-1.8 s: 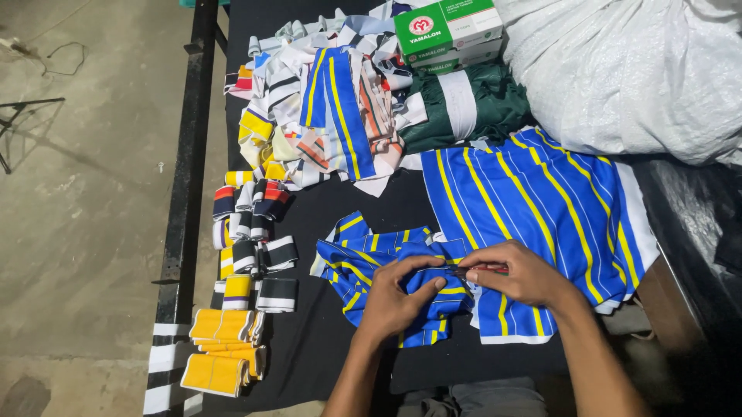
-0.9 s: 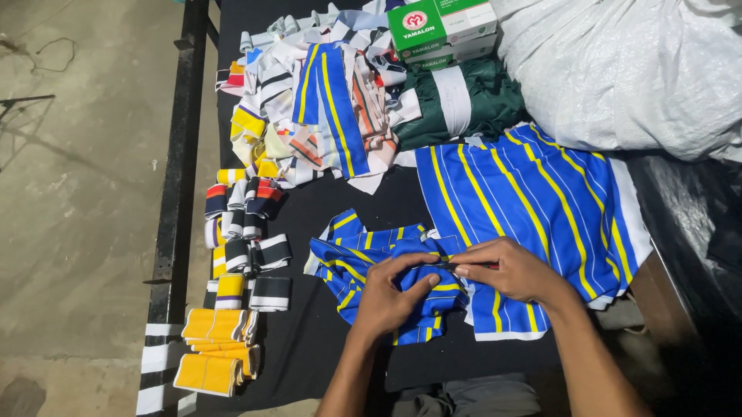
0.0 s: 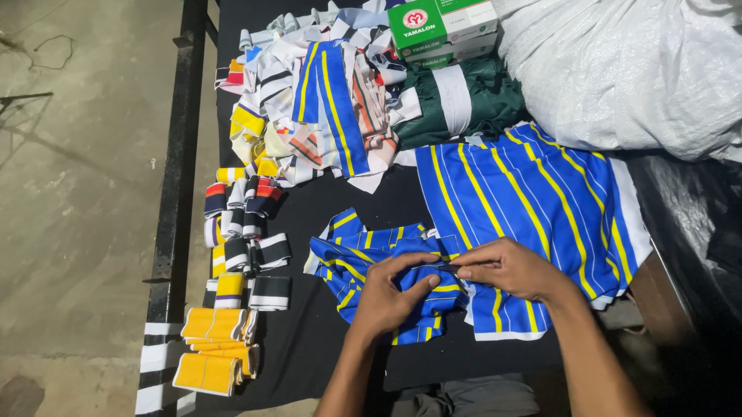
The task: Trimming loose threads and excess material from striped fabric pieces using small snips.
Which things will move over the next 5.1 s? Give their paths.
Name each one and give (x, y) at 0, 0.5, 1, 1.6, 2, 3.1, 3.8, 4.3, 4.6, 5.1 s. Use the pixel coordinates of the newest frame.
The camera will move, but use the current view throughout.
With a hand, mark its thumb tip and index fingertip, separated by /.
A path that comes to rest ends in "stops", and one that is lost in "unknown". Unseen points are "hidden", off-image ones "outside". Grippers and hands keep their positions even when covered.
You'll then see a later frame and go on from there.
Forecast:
right hand: (464, 269)/(447, 264) (457, 270)/(441, 264) (456, 270)/(440, 267) (456, 275)/(439, 272) (459, 271)/(444, 265) (457, 275)/(441, 270) (453, 276)/(436, 271) stops

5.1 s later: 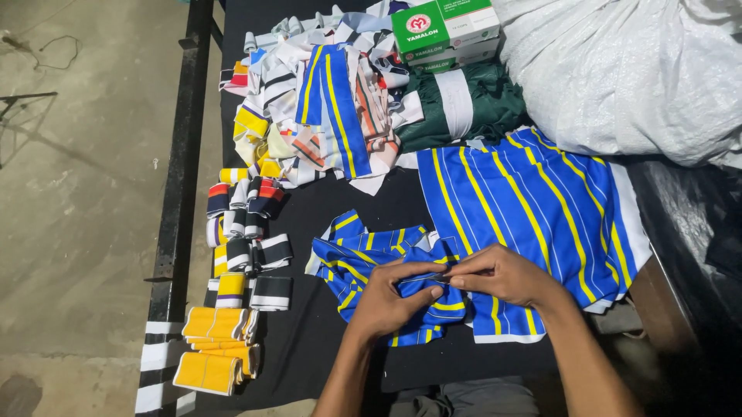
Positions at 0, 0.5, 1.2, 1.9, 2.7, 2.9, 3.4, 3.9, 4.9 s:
small red and green thread snips: (463, 276) (460, 275) (469, 271) (476, 267) (483, 246) (482, 247) (509, 224) (490, 230) (464, 270)
left hand: (441, 290)/(445, 263) (441, 294)/(448, 264) (424, 281)/(419, 230) (398, 270)/(400, 258) (414, 284)/(437, 276) (432, 283)/(421, 274) (412, 275)/(436, 271) (427, 280)/(430, 262) (432, 276)/(434, 268)
right hand: (455, 281)/(437, 276) (450, 283)/(434, 280) (472, 274)/(448, 268) (466, 290)/(451, 273) (461, 262)/(464, 257) (459, 264)/(464, 258) (482, 239)/(481, 219) (486, 235)/(466, 228) (455, 270)/(438, 272)

